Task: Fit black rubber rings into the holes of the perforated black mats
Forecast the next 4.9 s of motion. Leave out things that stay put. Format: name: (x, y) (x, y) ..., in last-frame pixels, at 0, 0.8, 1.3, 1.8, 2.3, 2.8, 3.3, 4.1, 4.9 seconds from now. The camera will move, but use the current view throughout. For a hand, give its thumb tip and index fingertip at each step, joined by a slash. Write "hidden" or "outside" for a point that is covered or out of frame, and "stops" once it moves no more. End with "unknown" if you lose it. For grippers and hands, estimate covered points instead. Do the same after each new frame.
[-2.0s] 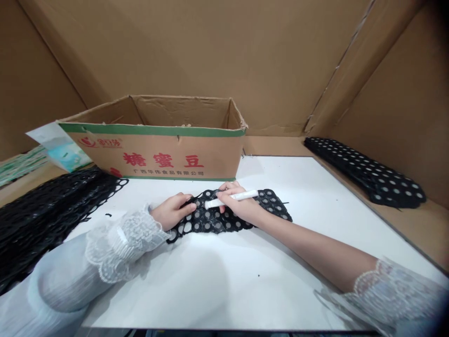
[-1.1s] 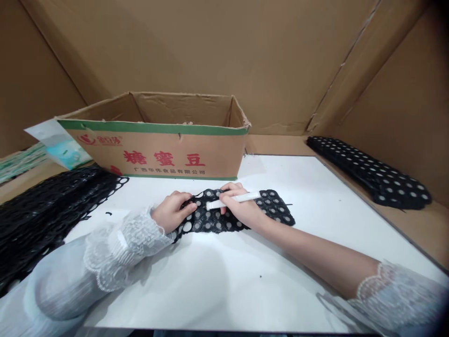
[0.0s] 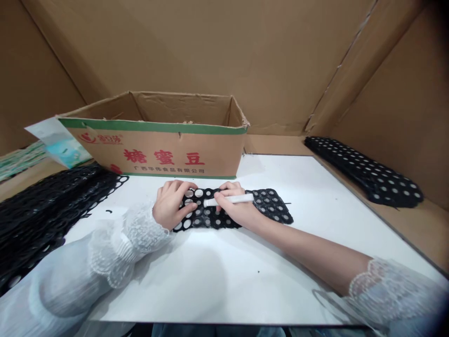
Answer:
black perforated rubber mat: (228, 210) (229, 212) (224, 212) (225, 213) (228, 211) (230, 213) (228, 215) (238, 207) (241, 211)
white pen-shaped tool: (229, 199) (229, 197) (228, 200) (229, 200) (236, 195) (231, 205) (228, 214) (246, 197) (242, 201)
left hand: (196, 202)/(195, 191) (191, 212)/(196, 211) (171, 179)/(165, 179) (160, 115)/(161, 109) (203, 220)/(193, 205) (200, 229)/(193, 206) (205, 226)/(188, 227) (214, 199)/(203, 207) (213, 202)/(205, 213)
right hand: (217, 194)/(219, 212) (219, 193)/(221, 213) (220, 195)/(224, 214) (220, 195)/(221, 212) (226, 190)/(226, 205) (219, 203)/(222, 216) (213, 210)/(210, 221) (237, 196)/(238, 212) (228, 197)/(229, 213)

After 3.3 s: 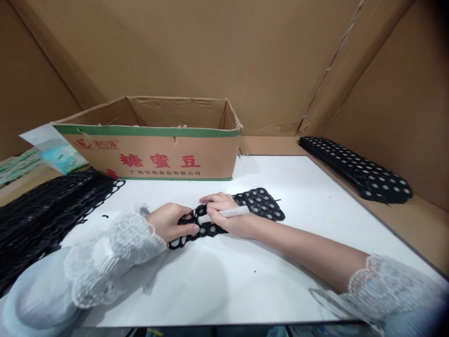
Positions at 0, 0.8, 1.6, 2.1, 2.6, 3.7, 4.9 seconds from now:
black perforated rubber mat: (224, 215) (234, 207) (236, 210) (233, 210) stops
white pen-shaped tool: (224, 214) (242, 197) (237, 200) (238, 197) (235, 203) stops
left hand: (201, 227)/(185, 228) (210, 199)/(200, 208) (209, 202)/(201, 214) (199, 201)/(191, 209) (202, 200)/(194, 212) (200, 215)/(203, 206) (200, 213)/(200, 210)
right hand: (209, 210)/(206, 222) (232, 195)/(234, 211) (224, 197)/(225, 213) (226, 195)/(226, 211) (222, 196)/(220, 214) (217, 199)/(213, 211) (222, 199)/(223, 218)

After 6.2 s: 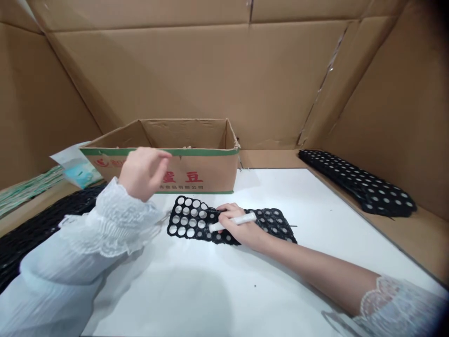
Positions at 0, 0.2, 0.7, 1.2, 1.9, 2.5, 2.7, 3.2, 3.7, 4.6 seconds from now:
left hand: (168, 164)/(170, 159) (194, 239)/(194, 221) (200, 231)/(198, 230) (204, 245)/(197, 232) (199, 236)/(194, 239) (199, 228)/(191, 237) (194, 226)/(189, 233) (197, 233)/(198, 229) (200, 235)/(199, 232) (200, 235)/(199, 232)

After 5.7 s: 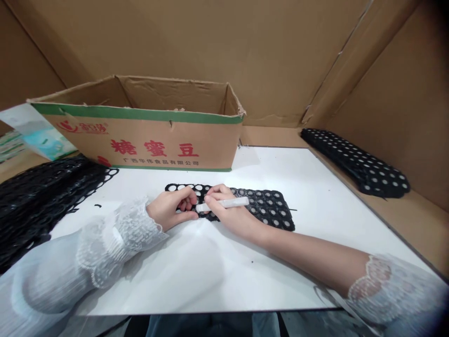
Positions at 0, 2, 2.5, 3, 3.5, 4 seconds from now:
black perforated rubber mat: (229, 206) (217, 202) (221, 204) (220, 204) (228, 204) (228, 209)
white pen-shaped tool: (222, 205) (215, 204) (220, 206) (222, 210) (236, 195) (234, 195)
right hand: (207, 196)/(207, 214) (203, 198)/(207, 213) (210, 199)/(209, 214) (209, 204)/(214, 218) (224, 185)/(219, 196) (221, 186)/(221, 202)

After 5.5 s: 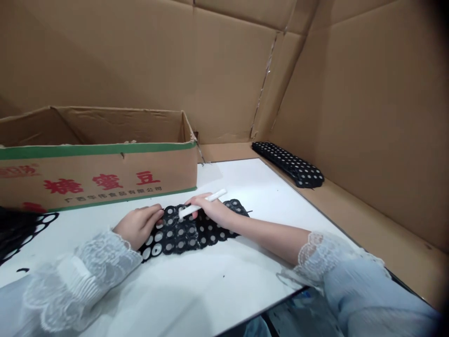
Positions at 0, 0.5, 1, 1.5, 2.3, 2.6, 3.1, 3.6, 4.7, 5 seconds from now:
white pen-shaped tool: (203, 203) (204, 204) (198, 213) (205, 201) (202, 213) (198, 220) (206, 208) (202, 215) (206, 206) (205, 202)
left hand: (163, 211)/(156, 223) (172, 216)/(160, 226) (171, 219)/(162, 232) (168, 214)/(158, 226) (166, 216)/(158, 226) (171, 223)/(165, 233) (167, 215)/(158, 227) (166, 218)/(161, 226) (167, 213)/(160, 224) (169, 212)/(161, 223)
right hand: (191, 201)/(192, 215) (192, 200)/(186, 211) (182, 209)/(187, 225) (194, 194)/(191, 211) (186, 206)/(188, 218) (181, 216)/(189, 224) (193, 198)/(196, 214) (185, 210)/(192, 220) (192, 202)/(200, 219) (194, 199)/(196, 218)

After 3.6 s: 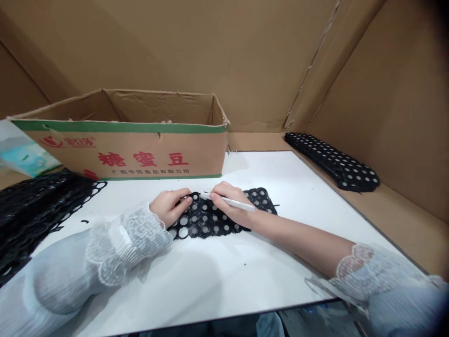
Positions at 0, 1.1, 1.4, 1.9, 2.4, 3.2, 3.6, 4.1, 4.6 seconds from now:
white pen-shaped tool: (228, 202) (232, 194) (232, 189) (229, 194) stops
left hand: (192, 199)/(187, 206) (194, 195)/(186, 204) (196, 195)/(187, 203) (195, 194)/(189, 205) (192, 197)/(188, 205) (190, 200)/(196, 194) (183, 203)/(195, 202) (193, 206)/(194, 206) (188, 197)/(184, 198)
right hand: (212, 195)/(217, 205) (219, 188)/(226, 205) (220, 185)/(221, 204) (216, 186)/(217, 206) (216, 188)/(218, 206) (215, 187)/(217, 207) (217, 193)/(220, 209) (218, 194)/(222, 209) (219, 191)/(224, 207)

